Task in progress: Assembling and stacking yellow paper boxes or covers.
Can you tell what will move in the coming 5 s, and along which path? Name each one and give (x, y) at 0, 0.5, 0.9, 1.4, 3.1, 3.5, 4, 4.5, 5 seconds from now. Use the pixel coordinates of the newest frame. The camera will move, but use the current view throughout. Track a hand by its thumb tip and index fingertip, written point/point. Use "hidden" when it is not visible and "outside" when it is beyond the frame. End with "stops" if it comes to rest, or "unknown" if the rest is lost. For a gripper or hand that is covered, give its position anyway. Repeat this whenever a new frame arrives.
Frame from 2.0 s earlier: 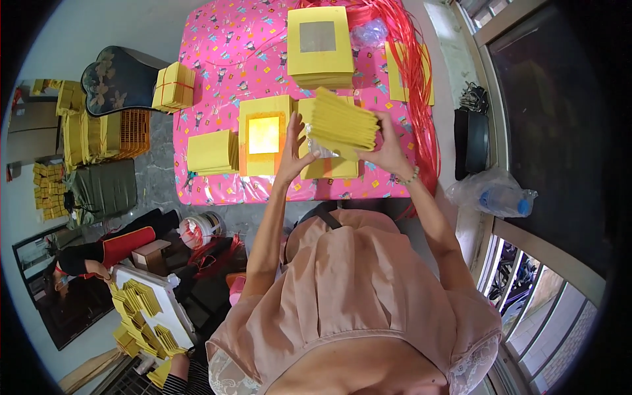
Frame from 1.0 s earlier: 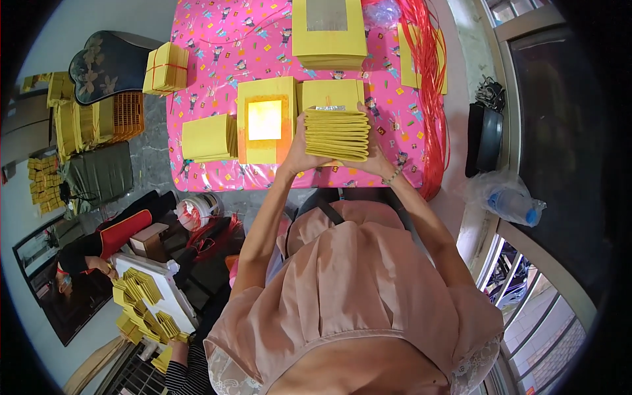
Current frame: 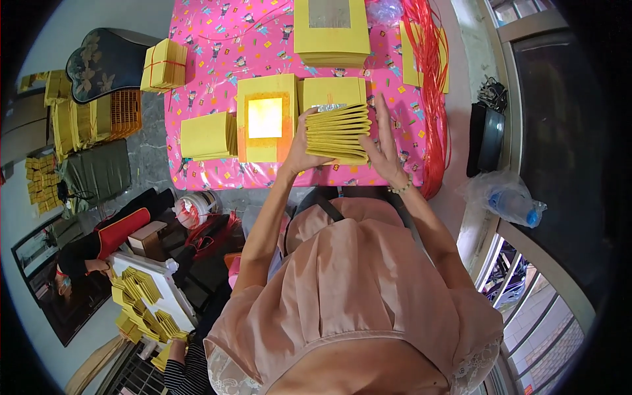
stack of folded yellow paper: (207, 136) (207, 136) (207, 136) (207, 136) (207, 136) (207, 136) (224, 134) (214, 140) (219, 124)
left hand: (339, 157)/(316, 109) (339, 158)/(317, 109) (338, 154)/(322, 112) (339, 149)/(324, 112) (345, 111)/(311, 109) (253, 122)/(223, 126) (223, 135)/(226, 135) (209, 141)/(217, 136) (202, 135)/(213, 122)
right hand: (350, 141)/(380, 96) (347, 122)/(358, 90) (358, 124)/(360, 95) (351, 148)/(369, 95) (348, 125)/(350, 99) (353, 126)/(353, 100) (357, 127)/(355, 102) (357, 129)/(354, 104) (352, 128)/(352, 103)

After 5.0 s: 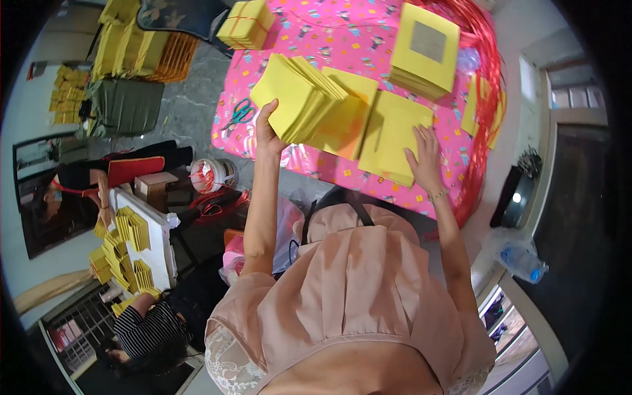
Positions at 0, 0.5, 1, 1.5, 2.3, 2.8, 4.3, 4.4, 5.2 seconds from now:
stack of folded yellow paper: (294, 97) (390, 129) (393, 134) (398, 137) (399, 137) (397, 135) (402, 134) stops
left hand: (274, 101)/(287, 93) (381, 128)/(382, 124) (390, 136)/(389, 128) (395, 143)/(387, 123) (370, 121)/(387, 125) (363, 114)/(375, 107) (378, 75)/(397, 90) (380, 77)/(398, 91) (375, 74)/(399, 97)
right hand: (408, 149)/(416, 127) (405, 151)/(418, 126) (422, 139)/(420, 127) (415, 138)/(426, 121) (425, 141)/(414, 130) (428, 137)/(421, 124) (391, 187)/(391, 178) stops

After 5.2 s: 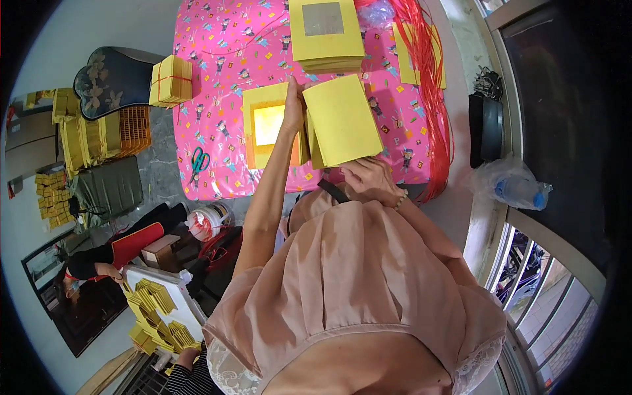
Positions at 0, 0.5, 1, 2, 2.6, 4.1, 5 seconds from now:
red plastic ribbon strand: hidden hidden hidden hidden (390, 131) (332, 74) (325, 67)
left hand: (288, 76)/(323, 85) (279, 114)/(292, 95) (302, 130)/(307, 110) (301, 135)/(320, 124) (298, 137)/(313, 125) (252, 64)/(268, 55) (285, 66)/(306, 53)
right hand: (347, 170)/(345, 165) (390, 150)/(390, 142) (382, 127)/(376, 111) (364, 160)/(371, 142) (390, 139)/(393, 123) (377, 89)/(380, 83) (361, 60)/(335, 62)

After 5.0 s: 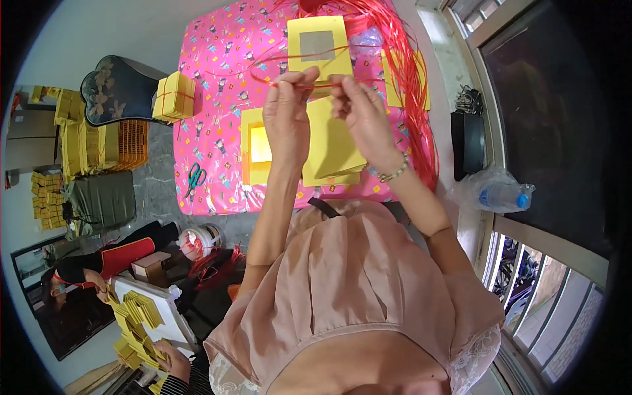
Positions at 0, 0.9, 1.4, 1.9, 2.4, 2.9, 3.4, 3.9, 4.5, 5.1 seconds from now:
stack of folded yellow paper: (334, 140) (334, 140) (334, 140) (330, 140) (334, 140) (337, 140) (334, 140) (337, 131) (321, 122) (316, 114)
red plastic ribbon strand: (318, 86) (334, 147) (332, 151) (322, 158) (325, 156) (326, 159) (320, 175) (350, 90) (322, 123) (332, 107)
left hand: (284, 83)/(303, 73) (303, 149)/(303, 156) (302, 151)/(309, 158) (293, 147)/(300, 145) (301, 147)/(308, 143) (301, 145)/(309, 141) (287, 131)/(294, 126) (273, 117)/(282, 110) (322, 147)/(325, 139) (330, 136)/(328, 131)
right hand: (349, 80)/(327, 83) (361, 129)/(361, 140) (357, 131)/(355, 137) (350, 138)/(350, 143) (351, 137)/(348, 144) (354, 139)/(351, 145) (363, 126)/(357, 128) (347, 92)/(340, 97) (339, 115)/(339, 117) (335, 117)/(337, 115)

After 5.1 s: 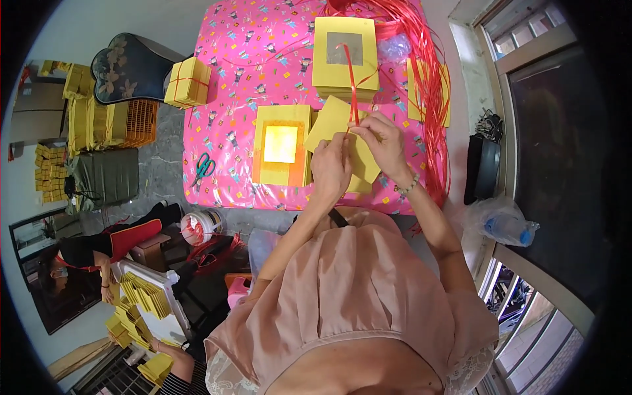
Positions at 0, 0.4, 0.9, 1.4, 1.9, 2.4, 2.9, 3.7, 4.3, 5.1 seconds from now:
stack of folded yellow paper: (345, 140) (351, 139) (349, 140) (348, 143) (349, 145) (348, 144) (345, 145) (341, 149) (346, 151) (350, 152)
red plastic ribbon strand: (354, 117) (354, 125) (361, 122) (358, 132) (351, 142) (344, 145) (341, 145) (355, 167) (366, 165) (372, 166)
left hand: (347, 146)/(345, 141) (353, 142)/(350, 132) (355, 135)/(356, 127) (347, 153)/(353, 142) (339, 153)/(344, 145) (330, 137)/(333, 135) (308, 120)/(310, 131) (300, 134)/(313, 131) (308, 133)/(321, 130) (312, 132)/(327, 129)
right hand: (356, 129)/(357, 127) (354, 139)/(356, 135) (372, 124)/(372, 121) (361, 119)/(367, 122) (386, 137)/(387, 139) (382, 160)/(377, 163) (374, 151)/(370, 156) (390, 143)/(387, 141) (396, 136)/(393, 132) (402, 138)/(400, 134)

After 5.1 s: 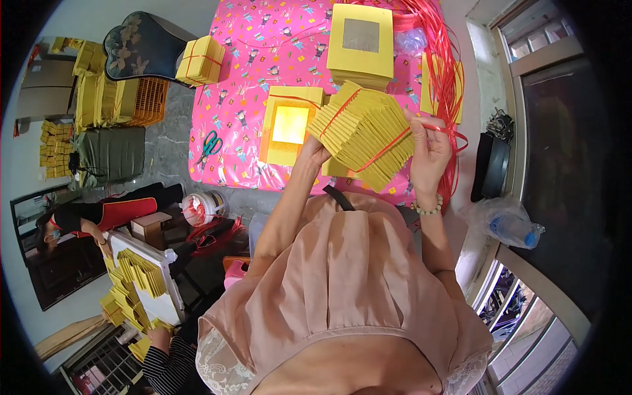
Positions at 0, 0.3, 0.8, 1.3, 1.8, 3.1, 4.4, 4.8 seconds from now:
stack of folded yellow paper: (361, 134) (362, 135) (362, 135) (361, 134) (360, 129) (358, 147) (357, 151) (351, 149)
red plastic ribbon strand: (382, 152) (382, 152) (383, 152) (381, 153) (368, 134) (356, 148) (324, 140) (343, 147)
left hand: (324, 115)/(339, 113) (324, 117)/(339, 113) (326, 117)/(339, 114) (324, 115)/(338, 113) (323, 116)/(338, 112) (310, 153)/(318, 149) (327, 145)/(337, 151) (331, 156)/(335, 144)
right hand: (415, 123)/(413, 119) (416, 122)/(414, 119) (416, 122)/(414, 119) (415, 122)/(412, 118) (401, 93)/(398, 94) (393, 124)/(396, 127) (337, 141)/(337, 134) (352, 138)/(347, 135)

